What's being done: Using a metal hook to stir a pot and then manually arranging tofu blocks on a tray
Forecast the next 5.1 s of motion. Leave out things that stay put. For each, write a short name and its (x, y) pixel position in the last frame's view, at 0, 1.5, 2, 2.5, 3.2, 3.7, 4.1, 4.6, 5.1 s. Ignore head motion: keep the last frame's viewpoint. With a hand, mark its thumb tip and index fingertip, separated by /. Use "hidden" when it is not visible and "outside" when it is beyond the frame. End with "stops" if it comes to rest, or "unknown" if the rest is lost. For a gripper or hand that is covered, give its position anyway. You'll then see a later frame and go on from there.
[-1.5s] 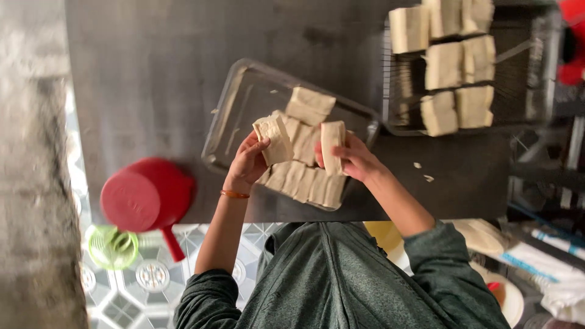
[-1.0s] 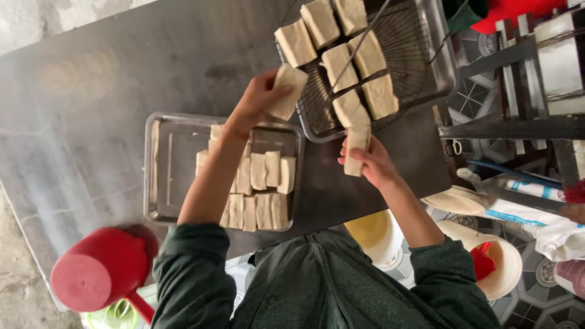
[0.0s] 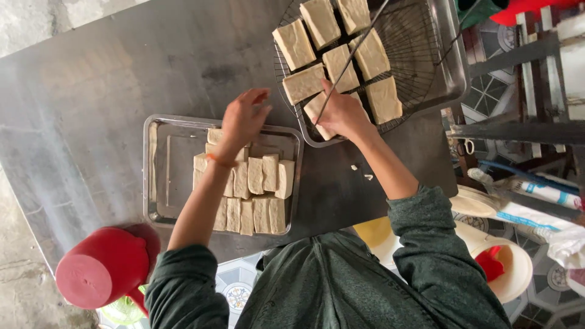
pale tofu block: (202, 215) (202, 215) (202, 215) (199, 206) (195, 203) (177, 213) (176, 204) (241, 170) (293, 188)
pale tofu block: (200, 170) (200, 170) (200, 170) (200, 170) (204, 174) (196, 171) (220, 171) (380, 98) outside
left hand: (270, 109)/(269, 91) (198, 170)/(197, 158) (180, 198)/(167, 189) (213, 209)/(192, 191) (202, 206)/(189, 193) (177, 210)/(182, 202) (179, 200)/(180, 192) (238, 165)/(238, 158) (287, 187)/(288, 175)
right hand: (314, 121)/(323, 83) (374, 106)/(378, 82) (331, 171)/(321, 155) (215, 183)/(203, 178) (211, 180)/(196, 180) (202, 176)/(195, 168) (211, 164)/(213, 160) (373, 82)/(384, 77) outside

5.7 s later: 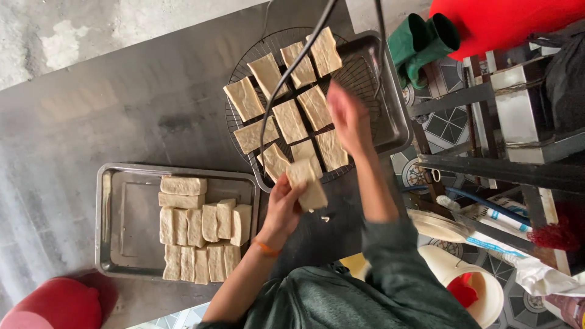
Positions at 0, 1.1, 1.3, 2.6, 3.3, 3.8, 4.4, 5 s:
pale tofu block: (307, 185) (353, 86) (340, 98) stops
pale tofu block: (172, 262) (172, 262) (172, 262) (163, 253) stops
pale tofu block: (167, 226) (167, 226) (167, 226) (181, 221) (174, 225) (136, 226) (221, 213) (357, 142)
left hand: (307, 181)/(303, 170) (176, 229)/(184, 225) (129, 251)/(125, 240) (168, 258)/(148, 241) (162, 246)/(158, 248) (115, 264)/(95, 255) (184, 223)/(215, 203) (275, 224)/(285, 207)
right hand: (332, 104)/(332, 85) (351, 100)/(352, 74) (344, 127)/(347, 113) (182, 227)/(168, 227) (165, 227)/(164, 227) (133, 230)/(124, 222) (216, 234)/(217, 190) (356, 146)/(358, 124)

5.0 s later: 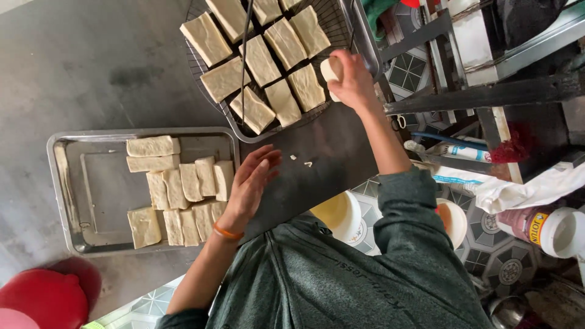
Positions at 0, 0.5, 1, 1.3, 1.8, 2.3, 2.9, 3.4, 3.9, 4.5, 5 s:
pale tofu block: (144, 227) (144, 227) (144, 227) (144, 227) (142, 223) (132, 226) (218, 183) (377, 94) (333, 12) (329, 24) (329, 24)
left hand: (264, 163)/(271, 148) (232, 176)/(236, 164) (166, 201)/(164, 189) (132, 215)/(127, 208) (152, 226)/(120, 218) (127, 224)/(104, 214) (190, 182)/(209, 160) (234, 173)/(236, 151) (220, 178)/(221, 164) (126, 208)/(114, 201) (167, 191)/(142, 176)
right hand: (332, 81)/(332, 57) (312, 60)/(316, 28) (307, 43)/(294, 9) (305, 39)/(296, 12) (305, 39)/(301, 12) (287, 124)/(281, 106) (218, 197)/(213, 153) (373, 102)/(387, 73) (333, 19)/outside (356, 21)/outside (244, 170)/(236, 157)

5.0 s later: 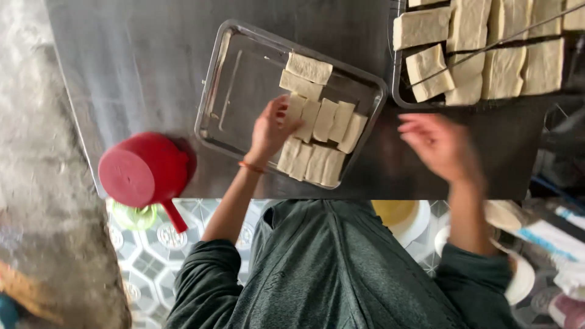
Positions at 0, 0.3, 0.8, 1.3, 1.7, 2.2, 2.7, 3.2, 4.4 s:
pale tofu block: (294, 112) (296, 109) (251, 100) (233, 63) (222, 60) stops
pale tofu block: (309, 68) (309, 68) (309, 68) (307, 65) (308, 66) (306, 69) (310, 66) (311, 62) (275, 81)
pale tofu block: (301, 86) (301, 86) (301, 86) (301, 86) (301, 86) (297, 88) (304, 90) (264, 77) (254, 66)
left hand: (302, 123)/(284, 98) (303, 119)/(292, 90) (253, 99)/(250, 80) (246, 75)/(232, 41) (293, 98)/(281, 52) (293, 105)/(292, 79) (295, 100)/(306, 80) (263, 87)/(246, 54) (240, 106)/(221, 64)
right hand: (407, 136)/(405, 119) (334, 147)/(334, 129) (303, 92)/(299, 73) (301, 78)/(293, 61) (298, 69)/(301, 66) (302, 76)/(295, 70) (310, 69)/(298, 56) (316, 61)/(327, 32) (264, 106)/(285, 76)

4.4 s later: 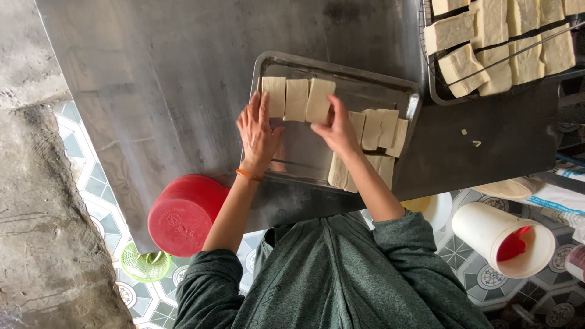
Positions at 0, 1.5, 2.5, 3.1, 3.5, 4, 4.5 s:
pale tofu block: (356, 126) (344, 128) (270, 122) stops
pale tofu block: (371, 130) (371, 129) (339, 130) (294, 129) stops
pale tofu block: (388, 128) (388, 128) (388, 128) (388, 128) (385, 127) (366, 116) (346, 98)
left hand: (282, 130)/(267, 93) (345, 137)/(339, 110) (278, 132)/(264, 105) (268, 141)/(257, 115) (267, 138)/(258, 117) (287, 136)/(285, 122) (336, 123)/(345, 109)
right hand: (313, 126)/(330, 94) (377, 123)/(382, 106) (332, 135)/(342, 102) (298, 143)/(308, 111) (376, 122)/(398, 102) (364, 121)/(369, 93) (395, 126)/(411, 105)

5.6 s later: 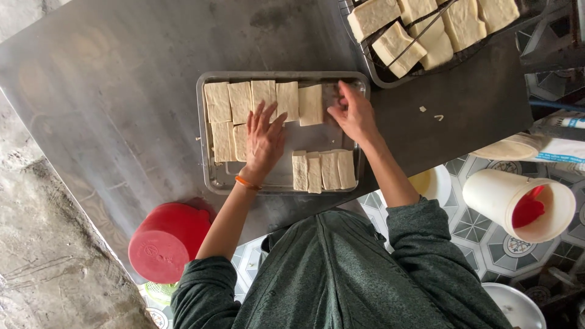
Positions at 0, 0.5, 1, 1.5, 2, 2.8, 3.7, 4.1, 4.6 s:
pale tofu block: (300, 171) (300, 171) (300, 171) (299, 169) (287, 154) (285, 145) (277, 135) (269, 135) (269, 135)
pale tofu block: (314, 173) (314, 173) (314, 173) (314, 173) (314, 173) (314, 173) (314, 173) (318, 166) (307, 163)
left hand: (285, 131)/(287, 115) (311, 117)/(316, 101) (305, 174)/(286, 151) (311, 169)/(287, 154) (293, 159)/(279, 142) (268, 191)/(253, 175) (291, 148)/(291, 141) (337, 179)/(311, 154) (308, 168)/(296, 151)
right hand: (329, 109)/(339, 82) (315, 126)/(330, 90) (344, 162)/(352, 137) (353, 135)/(354, 116) (324, 137)/(316, 121) (280, 135)/(288, 127) (298, 131)/(295, 112) (352, 128)/(349, 112) (351, 146)/(346, 131)

